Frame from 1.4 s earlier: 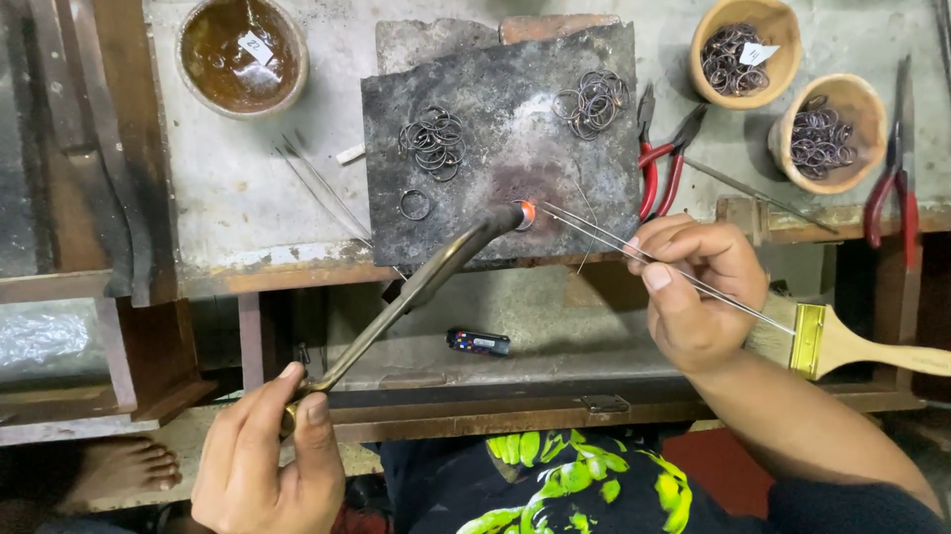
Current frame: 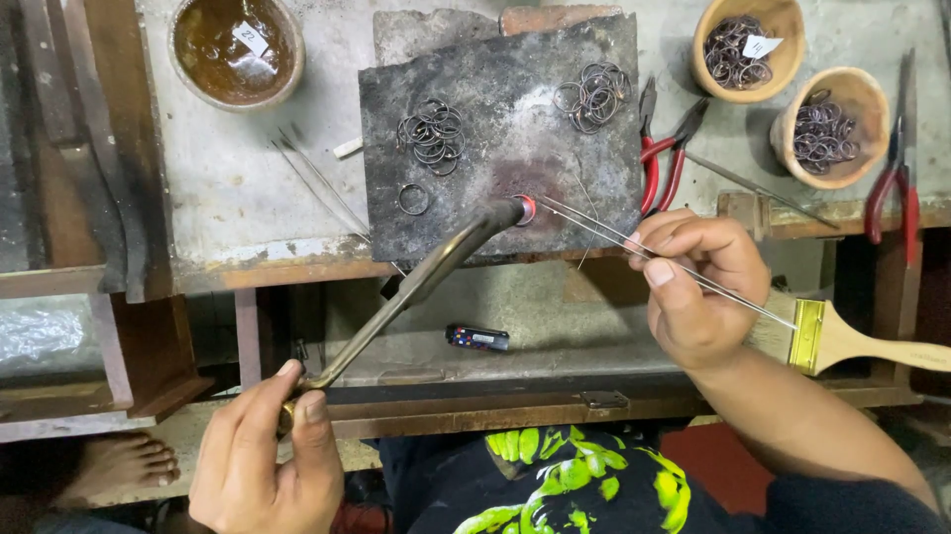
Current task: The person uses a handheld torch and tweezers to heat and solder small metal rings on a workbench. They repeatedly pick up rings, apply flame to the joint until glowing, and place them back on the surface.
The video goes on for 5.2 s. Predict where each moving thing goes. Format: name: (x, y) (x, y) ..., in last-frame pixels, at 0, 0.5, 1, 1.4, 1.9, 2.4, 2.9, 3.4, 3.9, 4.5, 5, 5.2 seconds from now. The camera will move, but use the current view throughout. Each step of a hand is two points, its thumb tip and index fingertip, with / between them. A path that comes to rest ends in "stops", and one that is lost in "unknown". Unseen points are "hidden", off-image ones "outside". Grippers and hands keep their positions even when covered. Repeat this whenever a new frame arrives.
handheld gas torch: (407, 292) (407, 293) (407, 292) (404, 293) (405, 290) (404, 291) (352, 285) (315, 287) (324, 289) (394, 314) (355, 297) (351, 296)
long steel tweezers: (669, 263) (669, 263) (669, 264) (667, 263) (669, 261) (671, 263) (686, 253) (680, 294) (689, 285) (686, 277) (702, 272) (718, 262)
small metal ring: (519, 209) (519, 209) (519, 209) (519, 209) (519, 209) (519, 209) (519, 209) (519, 209) (531, 225) (537, 236) (549, 240) (557, 223)
left hand: (307, 392)/(290, 367) (310, 391)/(292, 367) (309, 390)/(291, 366) (306, 393)/(289, 368) (308, 388)/(294, 364) (308, 391)/(290, 367) (267, 398)/(246, 370) (241, 408)/(222, 382) (247, 406)/(233, 381) (295, 407)/(282, 381) (268, 407)/(249, 377) (267, 410)/(249, 375)
right hand: (655, 262)/(668, 254) (656, 263)/(667, 256) (654, 263)/(666, 256) (654, 263)/(667, 256) (656, 262)/(668, 254) (658, 263)/(668, 256) (670, 253)/(679, 245) (644, 282)/(658, 259) (668, 291)/(668, 271) (685, 300)/(687, 275) (703, 291)/(700, 266) (716, 278)/(707, 252)

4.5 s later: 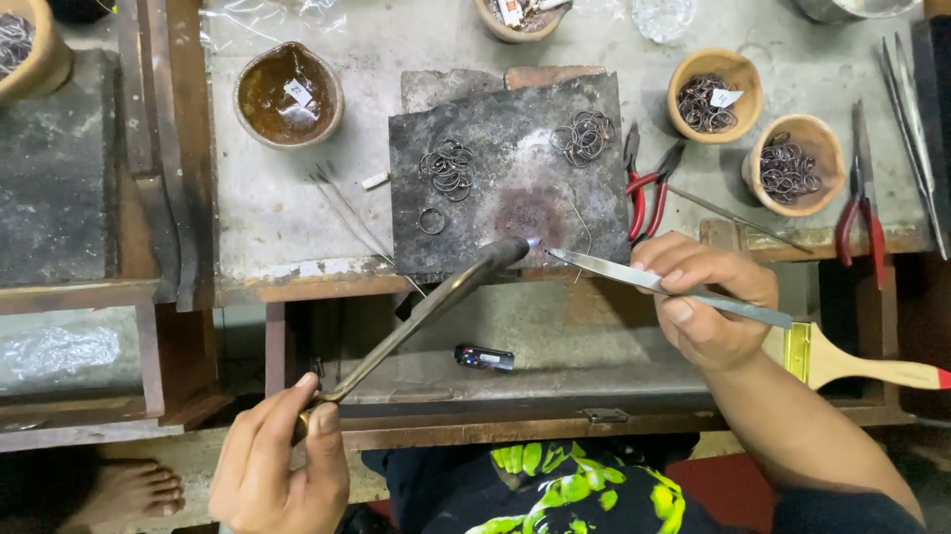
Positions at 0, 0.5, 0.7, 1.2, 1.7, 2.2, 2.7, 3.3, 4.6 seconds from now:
handheld gas torch: (413, 322) (379, 307) (375, 306) (360, 306) (321, 310) (255, 313) (284, 312) (403, 302) (390, 308)
long steel tweezers: (670, 286) (684, 281) (697, 272) (742, 234) (762, 230) (635, 255) (586, 252) (694, 283) (627, 322)
small metal ring: (539, 255) (550, 259) (557, 243) (586, 193) (606, 153) hidden hidden hidden hidden
small metal ring: (431, 221) (431, 221) (431, 221) (431, 221) (431, 221) (431, 221) (431, 221) (431, 221) (548, 215)
left hand: (324, 402)/(312, 380) (300, 402)/(282, 376) (300, 402)/(283, 374) (295, 401)/(277, 377) (268, 407)/(247, 383) (215, 426)/(195, 402) (230, 418)/(217, 396) (329, 384)/(312, 365) (300, 408)/(288, 386)
right hand: (670, 306)/(671, 285) (686, 298)/(682, 276) (696, 286)/(687, 264) (720, 214)/(711, 206) (743, 211)/(735, 197) (592, 251)/(602, 235) (550, 250)/(553, 235) (666, 281)/(671, 263) (604, 325)/(617, 316)

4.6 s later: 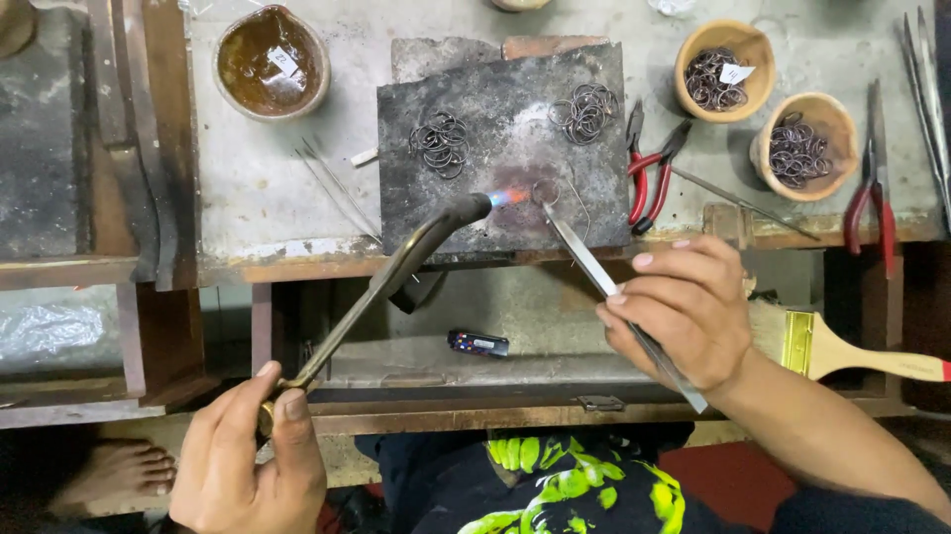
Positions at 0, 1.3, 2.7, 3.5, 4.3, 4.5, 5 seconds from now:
handheld gas torch: (377, 289) (397, 281) (411, 278) (412, 277) (438, 282) stops
long steel tweezers: (624, 307) (692, 253) (633, 269) (626, 272) (695, 269) (692, 274) (701, 240)
left hand: (281, 391)/(271, 368) (303, 379)/(287, 359) (326, 371)/(308, 350) (329, 363)/(311, 345) (354, 366)/(335, 346) (350, 368)/(329, 349) (350, 376)/(331, 353)
right hand: (600, 310)/(614, 301) (669, 249)/(678, 237) (614, 275)/(626, 263) (609, 279)/(618, 266) (683, 265)/(693, 254) (672, 266)/(684, 252) (696, 236)/(695, 224)

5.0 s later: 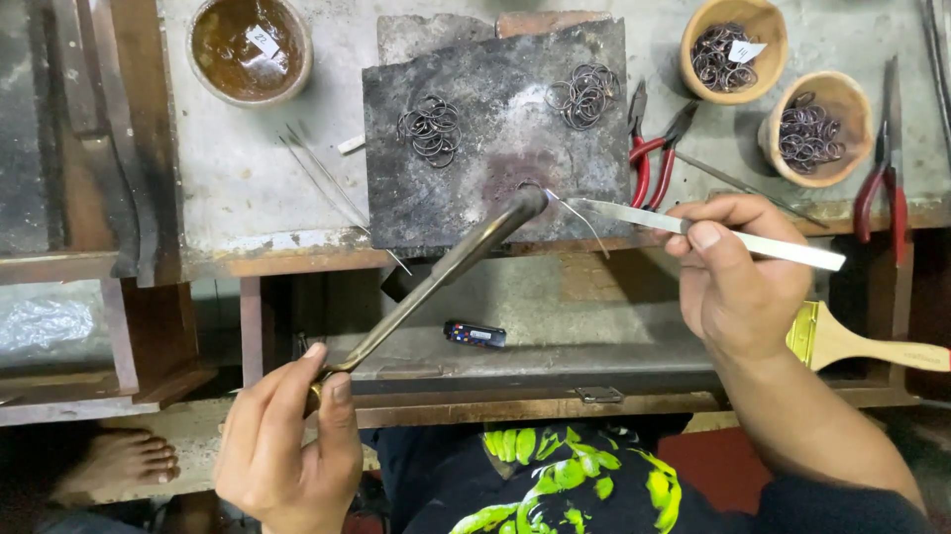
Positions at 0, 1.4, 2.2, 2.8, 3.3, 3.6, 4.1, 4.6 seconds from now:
handheld gas torch: (428, 285) (412, 269) (394, 267) (413, 269) (407, 263) (407, 269) (408, 263) (417, 265)
long steel tweezers: (704, 231) (689, 243) (681, 226) stops
thin bent solder wire: (582, 220) (567, 232) (561, 211) stops
left hand: (338, 376)/(319, 352) (330, 362)/(310, 340) (316, 362)/(298, 339) (330, 359)/(313, 338) (329, 354)/(309, 333) (324, 364)/(304, 341) (327, 356)/(308, 337) (335, 355)/(316, 333)
right hand: (699, 227)/(698, 214) (681, 244)/(684, 234) (676, 225)/(672, 213) stops

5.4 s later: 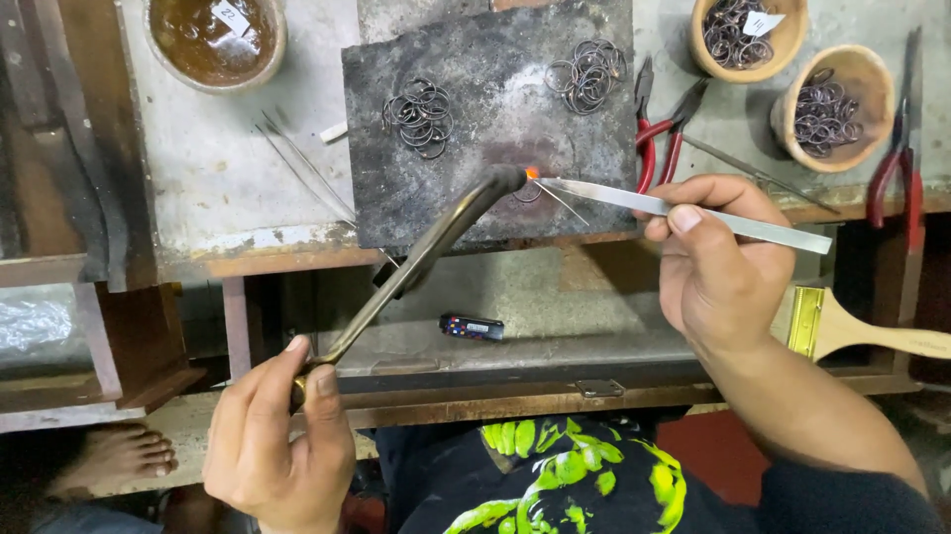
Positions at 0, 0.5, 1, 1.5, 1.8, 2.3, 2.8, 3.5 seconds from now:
handheld gas torch: (407, 266) (390, 266) (405, 268) (415, 269) (394, 279) (411, 273) stops
long steel tweezers: (687, 214) (695, 216) (710, 235) (708, 242) (710, 242) (710, 244) (694, 245) (689, 251)
left hand: (316, 370)/(299, 346) (305, 375)/(284, 350) (318, 371)/(298, 347) (327, 371)/(307, 350) (313, 379)/(285, 365) (318, 377)/(293, 353) (329, 377)/(306, 354) (326, 377)/(302, 356)
right hand: (678, 211)/(672, 199) (695, 216)/(692, 203) (697, 233)/(703, 220) (712, 243)/(704, 229) (714, 244)/(705, 227) (713, 247)/(707, 230) (692, 253)/(704, 231) (682, 259)/(690, 238)

